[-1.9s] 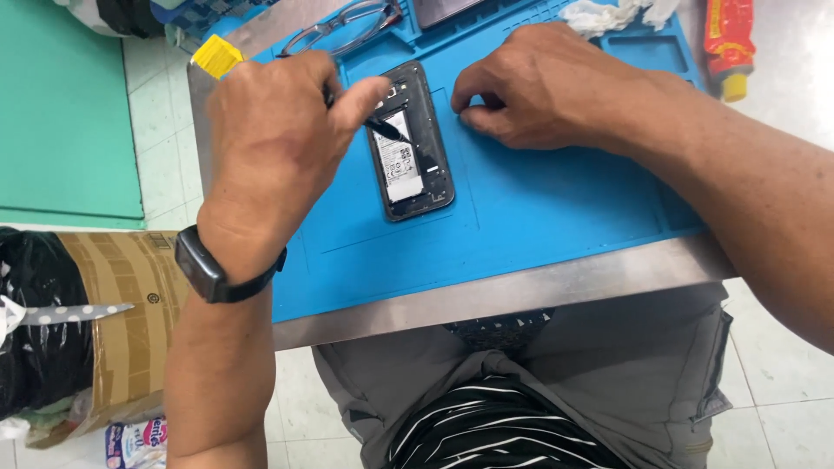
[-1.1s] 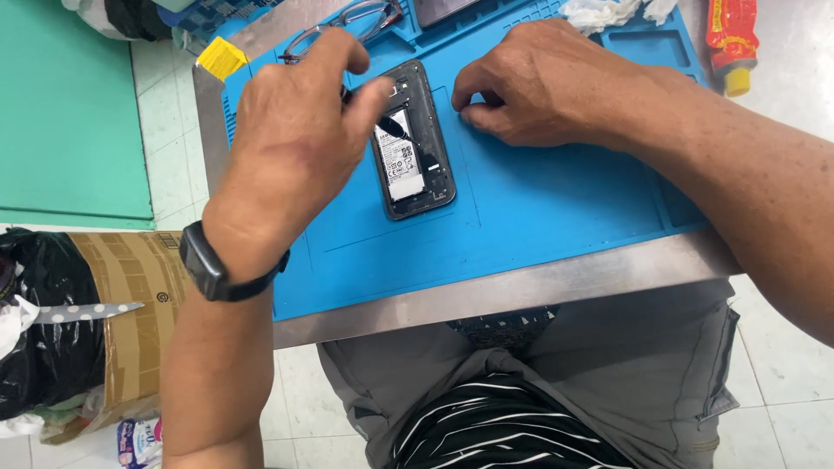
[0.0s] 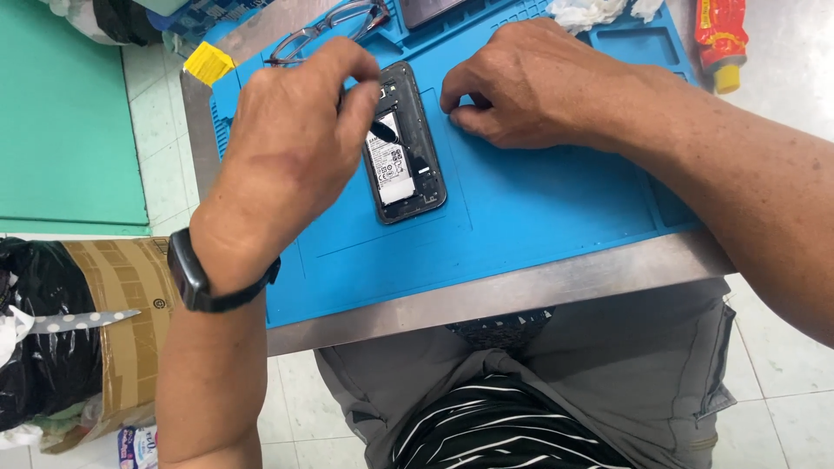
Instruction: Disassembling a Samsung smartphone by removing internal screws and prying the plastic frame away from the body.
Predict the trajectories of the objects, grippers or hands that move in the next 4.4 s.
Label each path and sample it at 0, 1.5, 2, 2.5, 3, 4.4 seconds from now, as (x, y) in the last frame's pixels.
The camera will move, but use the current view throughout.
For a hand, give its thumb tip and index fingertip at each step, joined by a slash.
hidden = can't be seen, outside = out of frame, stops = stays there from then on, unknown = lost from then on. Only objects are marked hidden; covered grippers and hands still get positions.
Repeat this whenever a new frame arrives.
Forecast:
black precision screwdriver: (375, 128) (355, 107) (371, 125) (358, 109) (373, 124) (378, 129)
left hand: (374, 87)/(364, 75) (380, 110)/(364, 60) (362, 97)/(356, 94) (369, 115)/(374, 57) (379, 94)/(357, 47) (377, 102)/(345, 103)

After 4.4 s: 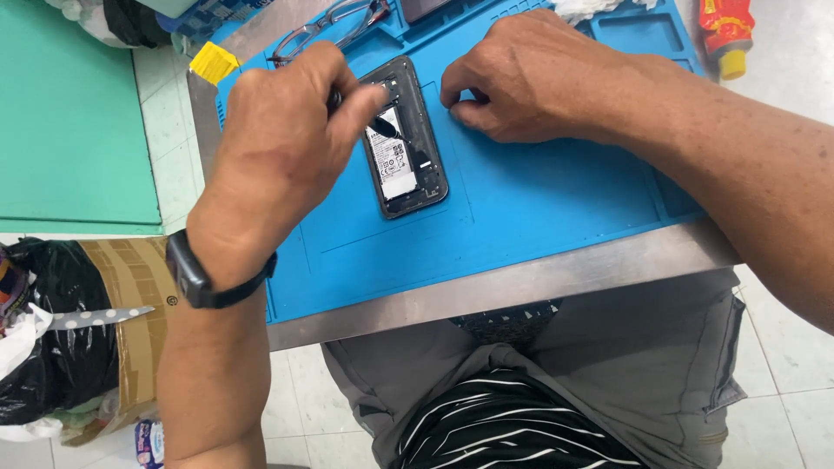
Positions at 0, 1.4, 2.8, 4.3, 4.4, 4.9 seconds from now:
black precision screwdriver: (377, 124) (371, 122) (351, 117) (369, 109) (375, 98) (348, 117)
left hand: (376, 97)/(344, 98) (371, 90)/(352, 94) (377, 109)/(380, 96) (378, 118)/(395, 118) (397, 110)/(405, 105) (374, 111)/(363, 66)

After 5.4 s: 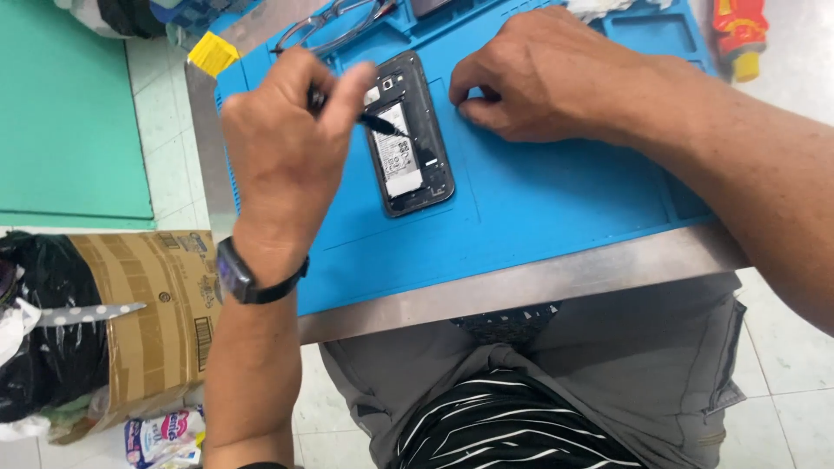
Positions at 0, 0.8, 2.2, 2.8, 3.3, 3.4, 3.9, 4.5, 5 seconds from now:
black precision screwdriver: (366, 120) (367, 121) (396, 124) (396, 125) (387, 125) (378, 118) (375, 121) (382, 121) (383, 117)
left hand: (368, 74)/(328, 97) (368, 81)/(349, 109) (388, 87)/(381, 90) (391, 93)/(392, 66) (384, 128)/(404, 104) (386, 126)/(399, 102) (378, 96)/(343, 101) (385, 91)/(350, 101) (380, 93)/(373, 80)

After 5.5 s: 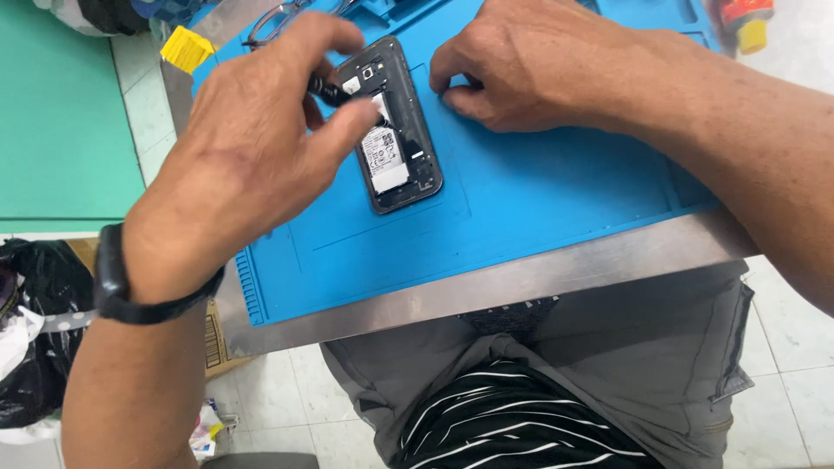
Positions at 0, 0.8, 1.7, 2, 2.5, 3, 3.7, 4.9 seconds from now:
black precision screwdriver: (339, 98) (369, 112) (344, 101) (349, 104) (332, 99) (325, 89) (360, 111) (361, 117)
left hand: (354, 99)/(352, 56) (349, 103)/(368, 59) (369, 103)/(362, 69) (368, 105)/(359, 62) (364, 106)/(348, 87) (361, 70)/(293, 61) (353, 79)/(329, 78) (359, 71)/(332, 81)

